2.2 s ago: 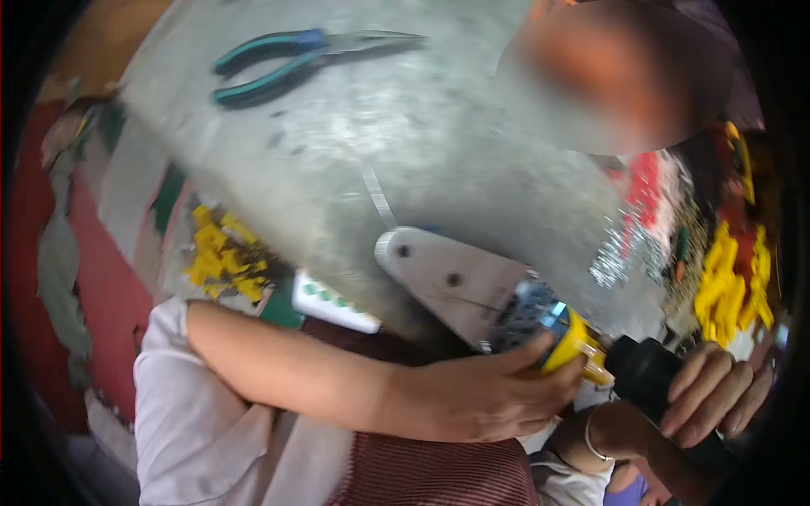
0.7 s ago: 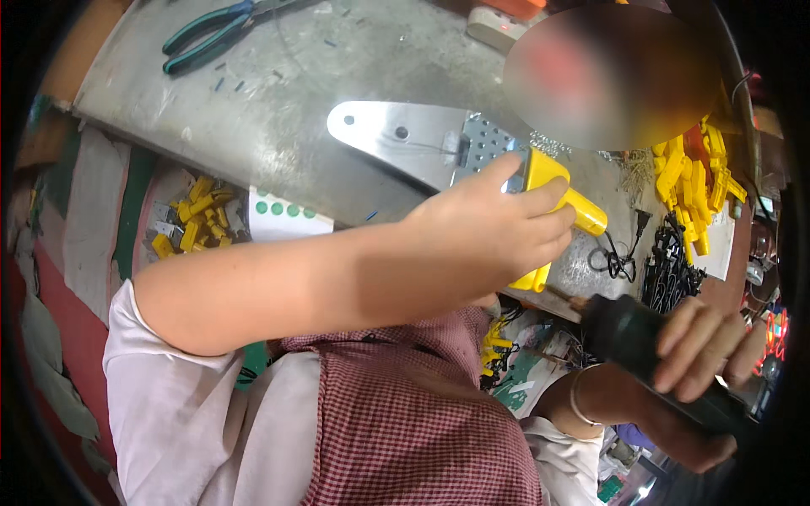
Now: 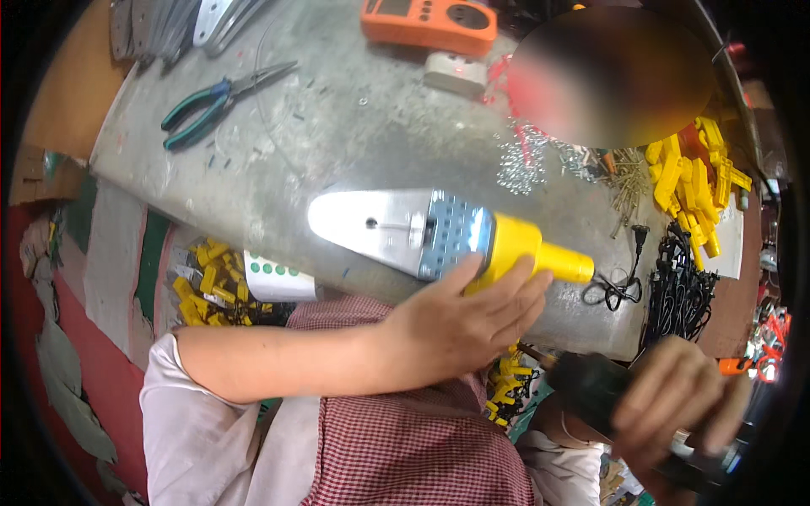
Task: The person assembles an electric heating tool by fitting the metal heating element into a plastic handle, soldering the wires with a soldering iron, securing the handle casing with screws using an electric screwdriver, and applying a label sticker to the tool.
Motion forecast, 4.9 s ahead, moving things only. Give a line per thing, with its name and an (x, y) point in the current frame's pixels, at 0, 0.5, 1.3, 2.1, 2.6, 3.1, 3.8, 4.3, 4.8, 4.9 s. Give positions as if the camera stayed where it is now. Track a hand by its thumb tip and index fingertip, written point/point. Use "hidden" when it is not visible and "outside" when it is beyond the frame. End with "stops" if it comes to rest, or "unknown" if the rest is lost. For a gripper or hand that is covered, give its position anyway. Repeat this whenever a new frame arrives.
heating tool with yellow handle and metal plate: (504, 247) (491, 286) (490, 292) (477, 290) (486, 295) (488, 292) (494, 289) stops
dark green electric screwdriver: (623, 407) (669, 320) (632, 296) (631, 276) (632, 273) (646, 311) (623, 334) (620, 331) (620, 338) (626, 332)
left hand: (505, 330)/(533, 300) (475, 146)/(474, 141) (451, 286)/(458, 275) (442, 281)/(458, 268) (447, 287)/(465, 270) (484, 155)/(491, 150) (443, 319)/(449, 313) (439, 321)/(456, 306) (445, 326)/(463, 315) (443, 323)/(462, 307)
right hand: (667, 492)/(720, 422) (709, 339)/(706, 301) (675, 303)/(667, 277) (671, 274)/(653, 255) (677, 274)/(661, 256) (687, 325)/(679, 293) (663, 337)/(654, 314) (665, 337)/(655, 316) (669, 348)/(660, 329) (673, 341)/(662, 317)

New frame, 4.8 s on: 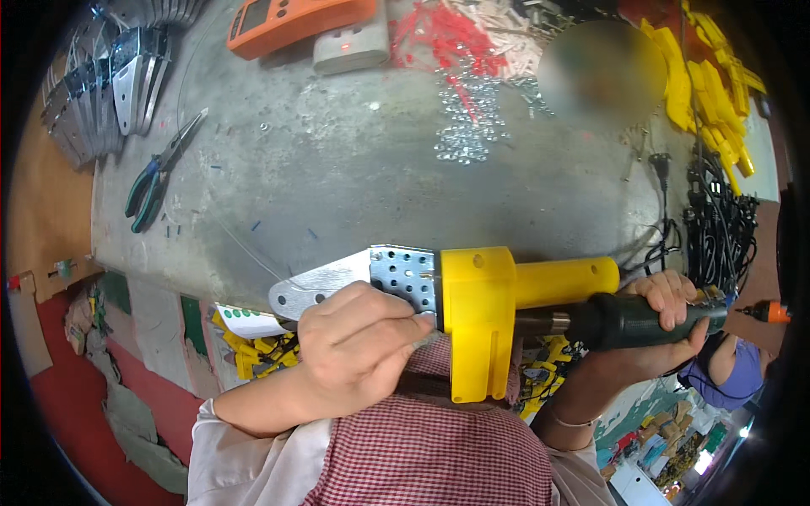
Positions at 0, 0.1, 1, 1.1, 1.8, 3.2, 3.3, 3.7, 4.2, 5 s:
heating tool with yellow handle and metal plate: (466, 286) (457, 284) (426, 243) (364, 203) (231, 153) (183, 179) (190, 171) (132, 179) stops
dark green electric screwdriver: (635, 320) (639, 310) (712, 255) stops
left hand: (408, 336)/(420, 324) (402, 335)/(414, 316) (295, 301)/(289, 241) (232, 273)/(227, 228) (230, 320)/(215, 304) (212, 253)/(172, 199) (210, 248)/(173, 196) (181, 225)/(164, 194) (195, 207)/(199, 181) (210, 219)/(208, 192)
right hand: (707, 318)/(693, 295) (711, 308)/(694, 278) (704, 54)/(687, 29) outside outside (254, 79)/(264, 77) (260, 72)/(269, 69) (221, 119)/(227, 107) (211, 173)/(188, 168) (231, 193)/(226, 178)

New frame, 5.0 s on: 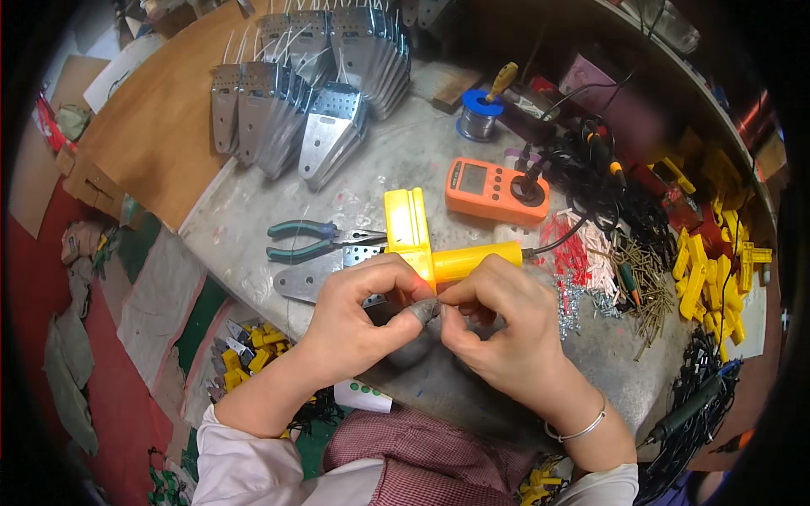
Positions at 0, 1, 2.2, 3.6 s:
heating tool with yellow handle and metal plate: (410, 261) (405, 269) (399, 271) (252, 378)
left hand: (416, 317)/(422, 297) (369, 281)/(373, 268) (368, 296)/(358, 230) (258, 402)/(258, 398)
right hand: (451, 311)/(461, 303) (437, 228)/(441, 228) (449, 224)/(455, 224) outside/(411, 475)

